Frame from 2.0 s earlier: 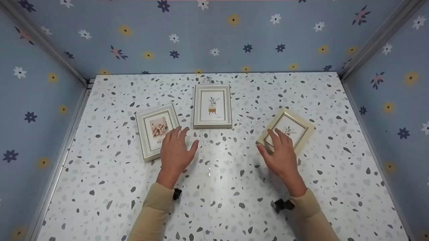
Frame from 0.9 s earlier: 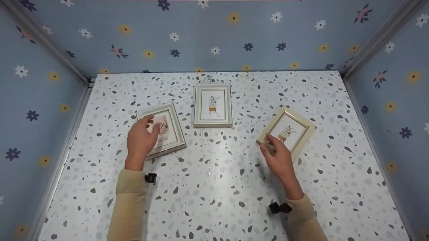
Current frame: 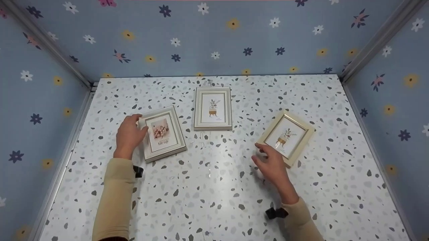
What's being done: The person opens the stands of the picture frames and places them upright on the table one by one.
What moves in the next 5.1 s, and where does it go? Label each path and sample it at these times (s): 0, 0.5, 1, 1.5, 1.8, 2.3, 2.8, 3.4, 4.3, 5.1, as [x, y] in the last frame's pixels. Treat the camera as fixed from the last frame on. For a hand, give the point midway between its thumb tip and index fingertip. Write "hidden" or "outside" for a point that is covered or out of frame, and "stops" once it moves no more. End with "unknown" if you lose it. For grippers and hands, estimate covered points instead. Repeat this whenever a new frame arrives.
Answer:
silver picture frame with pink flower photo: [162, 133] [162, 133] [162, 133] [162, 133] [162, 133] [160, 132] [157, 132] [157, 134] [171, 137] [183, 145]
left hand: [140, 118] [137, 117] [138, 115] [139, 116] [139, 116] [135, 112] [130, 110] [128, 111] [140, 117] [151, 124]
right hand: [249, 147] [251, 147] [263, 143] [273, 139] [273, 139] [274, 138] [270, 139] [266, 141] [266, 139] [257, 140]

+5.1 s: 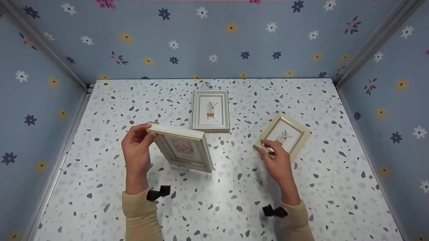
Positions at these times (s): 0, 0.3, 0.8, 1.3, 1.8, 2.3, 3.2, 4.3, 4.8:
silver picture frame with pink flower photo: [182, 147] [185, 154] [187, 166] [190, 171] [192, 172] stops
left hand: [150, 125] [153, 126] [159, 130] [163, 129] [167, 128] [170, 129] [170, 130] [176, 131] [175, 131]
right hand: [255, 142] [253, 142] [248, 143] [229, 152] [210, 167] [208, 171] [214, 168] [225, 162] [226, 160]

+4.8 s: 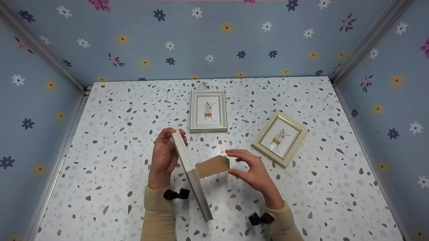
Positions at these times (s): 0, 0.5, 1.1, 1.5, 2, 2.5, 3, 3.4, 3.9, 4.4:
silver picture frame with pink flower photo: [191, 173] [194, 169] [197, 157] [192, 147] [177, 140] [163, 133] [155, 129] [152, 129] stops
left hand: [172, 131] [166, 132] [166, 132] [160, 130] [146, 127] [131, 123] [123, 118] [120, 120] [117, 121] [114, 123]
right hand: [223, 159] [229, 156] [232, 153] [231, 154] [220, 162] [215, 169] [223, 164] [238, 157] [246, 154] [256, 151]

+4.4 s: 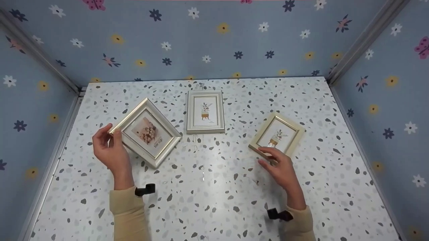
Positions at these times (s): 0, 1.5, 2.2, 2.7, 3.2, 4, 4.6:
left hand: [110, 125] [170, 114] [187, 93] [188, 92] [184, 91] [188, 88] [187, 93]
right hand: [253, 152] [243, 153] [243, 153] [255, 146] [269, 143] [263, 147] [259, 149]

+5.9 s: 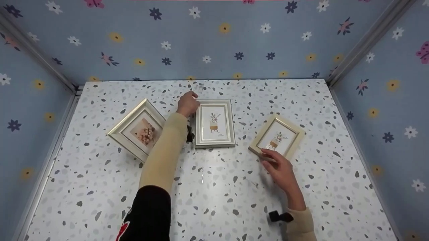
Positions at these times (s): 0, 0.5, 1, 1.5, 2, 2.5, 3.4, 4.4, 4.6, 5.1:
silver picture frame with potted plant print: [214, 123] [216, 120] [217, 121] [218, 123] [218, 125] [217, 128] [215, 141] [214, 163] [215, 166] [217, 172]
left hand: [194, 97] [198, 92] [200, 90] [199, 94] [198, 101] [196, 108] [189, 119] [190, 129] [192, 130] [194, 134]
right hand: [257, 152] [253, 154] [243, 162] [238, 165] [243, 161] [249, 157] [253, 155] [242, 161] [237, 162] [228, 169]

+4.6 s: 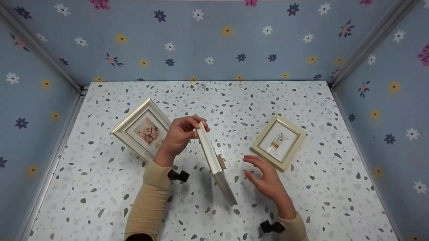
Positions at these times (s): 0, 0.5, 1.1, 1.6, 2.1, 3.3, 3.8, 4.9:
silver picture frame with potted plant print: [217, 164] [218, 170] [217, 171] [217, 172] [217, 173] [219, 174] [220, 174] [219, 165]
left hand: [194, 129] [196, 133] [196, 133] [197, 133] [196, 134] [199, 137] [199, 138] [194, 131]
right hand: [238, 162] [229, 168] [225, 170] [222, 170] [223, 170] [233, 164] [235, 164] [246, 157]

